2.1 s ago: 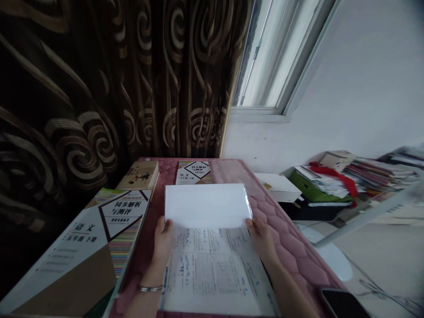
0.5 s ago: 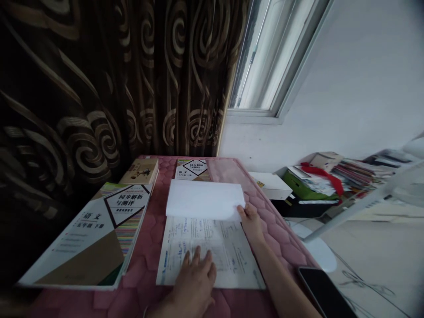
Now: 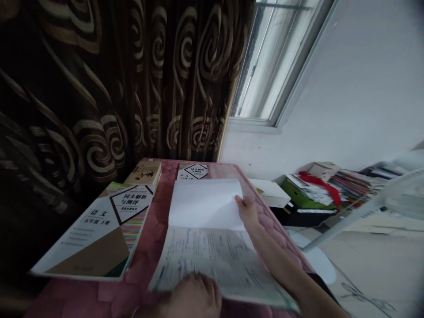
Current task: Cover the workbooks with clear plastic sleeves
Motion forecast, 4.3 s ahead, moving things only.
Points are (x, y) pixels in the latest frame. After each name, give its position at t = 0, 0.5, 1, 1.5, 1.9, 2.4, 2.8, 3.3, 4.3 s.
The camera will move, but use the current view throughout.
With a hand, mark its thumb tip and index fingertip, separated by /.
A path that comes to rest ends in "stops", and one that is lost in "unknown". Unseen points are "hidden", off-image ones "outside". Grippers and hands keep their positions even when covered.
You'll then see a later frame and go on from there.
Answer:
blue and white math workbook with clear cover: (208, 230) (204, 256) (204, 252) stops
left hand: (205, 300)/(211, 288) (217, 292)/(218, 266) unknown

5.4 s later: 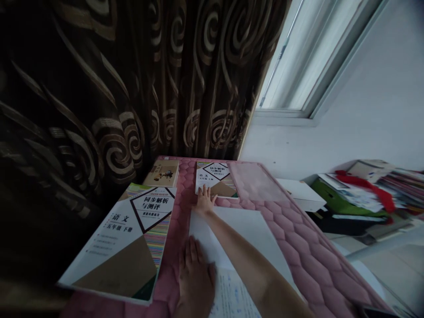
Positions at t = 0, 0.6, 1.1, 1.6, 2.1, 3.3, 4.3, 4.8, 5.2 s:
blue and white math workbook with clear cover: (235, 269) (235, 269) (235, 269) (235, 269) (235, 269) (235, 269) (235, 269) (234, 269) (256, 264)
left hand: (206, 263)/(197, 241) (204, 261)/(196, 241) (276, 274)/(263, 247) (290, 269)/(273, 239) (291, 270)/(273, 240) (214, 219)/(208, 204) outside unknown
right hand: (190, 202)/(200, 189) (218, 247)/(214, 229) (265, 247)/(253, 237) (258, 212)/(265, 213) (265, 232)/(272, 231) (216, 212)/(215, 203) (239, 215)/(241, 211) (231, 214)/(236, 215) (268, 211)/(276, 216)

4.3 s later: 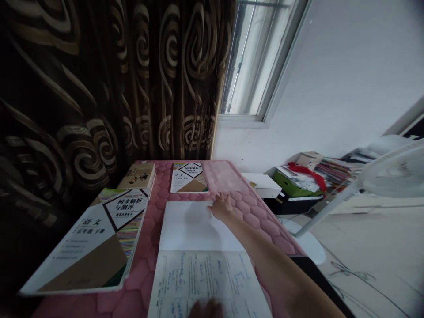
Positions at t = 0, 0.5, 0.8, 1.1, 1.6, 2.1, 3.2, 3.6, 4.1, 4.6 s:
blue and white math workbook with clear cover: (202, 251) (203, 252) (219, 244) (215, 237) (217, 237) (193, 239) stops
right hand: (208, 207)/(211, 204) (202, 207)/(206, 207) (230, 200)/(235, 203) (253, 213)/(261, 218) (261, 225)/(268, 233) (215, 231)/(205, 226) (165, 211)/(164, 203) (164, 236)/(165, 223) (192, 247)/(191, 228) (172, 209)/(179, 200)

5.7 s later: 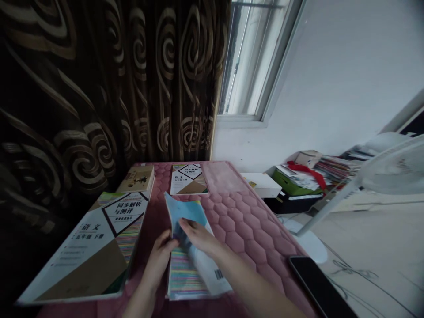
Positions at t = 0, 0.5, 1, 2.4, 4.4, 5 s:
blue and white math workbook with clear cover: (193, 243) (197, 234) (198, 236) (198, 236) (198, 228) (198, 229)
left hand: (178, 239)/(180, 237) (230, 244)/(223, 236) (189, 236)/(183, 222) (184, 212)/(183, 202) (171, 234)/(177, 229) (177, 261)/(186, 245)

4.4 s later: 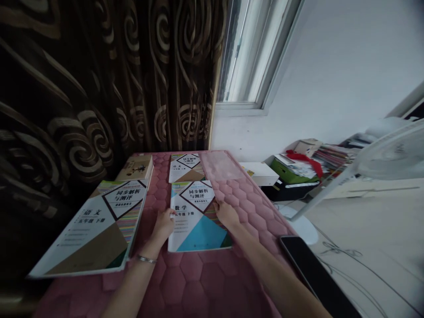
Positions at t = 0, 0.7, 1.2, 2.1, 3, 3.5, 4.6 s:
left hand: (170, 218)/(175, 214) (175, 242)/(184, 228) (169, 243)/(179, 230) (188, 254)/(194, 249) (167, 255)/(173, 240) (189, 255)/(196, 247) (170, 236)/(170, 230)

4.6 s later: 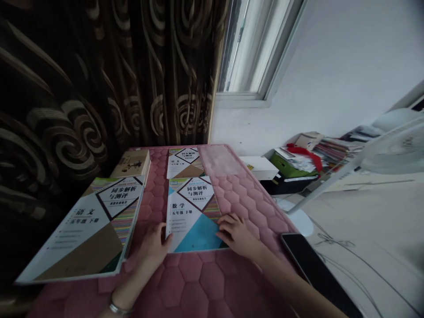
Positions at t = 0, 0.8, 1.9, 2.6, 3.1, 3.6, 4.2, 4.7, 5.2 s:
blue and white math workbook with clear cover: (194, 211) (193, 208) (194, 200) stops
left hand: (168, 234)/(168, 229) (162, 194)/(164, 191) (163, 214)/(165, 210) (160, 224)/(162, 219) (186, 222)/(191, 219) (167, 223)/(172, 219) (156, 224)/(158, 205) (166, 227)/(173, 214) (181, 222)/(185, 210)

